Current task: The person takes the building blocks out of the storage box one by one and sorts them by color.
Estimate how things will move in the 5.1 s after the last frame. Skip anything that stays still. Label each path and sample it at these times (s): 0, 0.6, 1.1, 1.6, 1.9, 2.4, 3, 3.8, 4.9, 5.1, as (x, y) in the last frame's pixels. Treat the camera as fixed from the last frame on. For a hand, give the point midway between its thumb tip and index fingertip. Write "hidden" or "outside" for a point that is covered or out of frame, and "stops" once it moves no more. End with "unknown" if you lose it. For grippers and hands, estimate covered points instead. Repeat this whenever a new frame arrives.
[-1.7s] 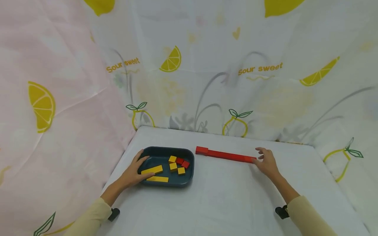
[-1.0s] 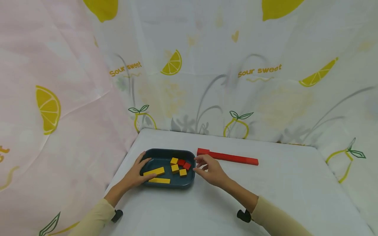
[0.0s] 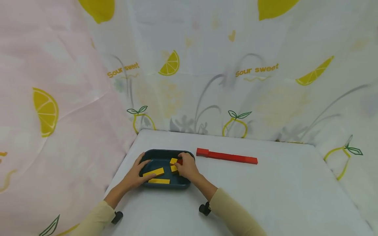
small red cube block: (180, 161) (178, 162) (177, 163) (174, 164) (174, 160) (172, 157) (171, 161) (169, 163) (205, 155) (215, 157)
right hand: (172, 161) (173, 162) (174, 166) (169, 166) (167, 160) (165, 157) (163, 162) (161, 164) (198, 157) (207, 158)

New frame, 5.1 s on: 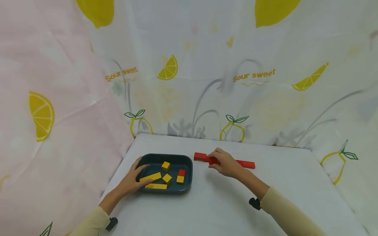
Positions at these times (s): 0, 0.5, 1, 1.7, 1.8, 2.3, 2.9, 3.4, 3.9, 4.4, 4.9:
small red cube block: (213, 161) (239, 156) (254, 159) (259, 162) stops
right hand: (205, 162) (232, 158) (249, 161) (255, 165) stops

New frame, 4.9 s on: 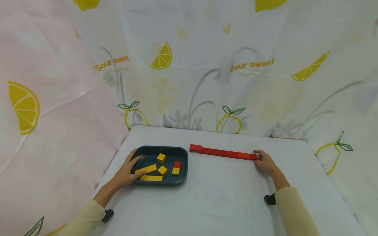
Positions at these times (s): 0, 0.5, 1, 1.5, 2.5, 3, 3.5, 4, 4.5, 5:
right hand: (251, 157) (256, 155) (260, 160) (254, 157) (199, 158) (172, 159) (171, 160) (170, 166) stops

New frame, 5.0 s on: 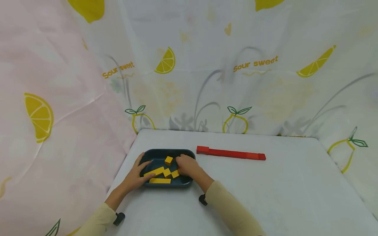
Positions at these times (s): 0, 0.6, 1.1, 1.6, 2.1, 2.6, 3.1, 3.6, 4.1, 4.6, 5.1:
small red cube block: hidden (172, 165) (171, 164) (170, 164) (170, 165) (170, 164) (169, 164) (169, 164) (169, 164) (169, 164) (182, 164)
right hand: (174, 168) (167, 167) (164, 167) (163, 167) (162, 167) (161, 166) (161, 166) (162, 164) (161, 165) (162, 166) (175, 166)

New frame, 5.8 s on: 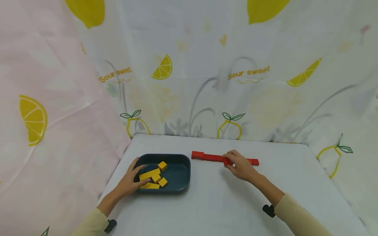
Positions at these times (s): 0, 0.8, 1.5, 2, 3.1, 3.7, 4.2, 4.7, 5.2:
small red cube block: (227, 161) (263, 154) (263, 162) stops
right hand: (220, 163) (259, 156) (259, 164) (259, 164) (257, 163) (257, 163) (256, 163) (258, 159) (254, 152)

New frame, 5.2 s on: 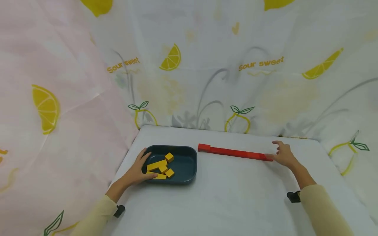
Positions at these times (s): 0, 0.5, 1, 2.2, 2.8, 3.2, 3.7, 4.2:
right hand: (262, 147) (207, 153) (171, 161) (153, 164) (156, 166) stops

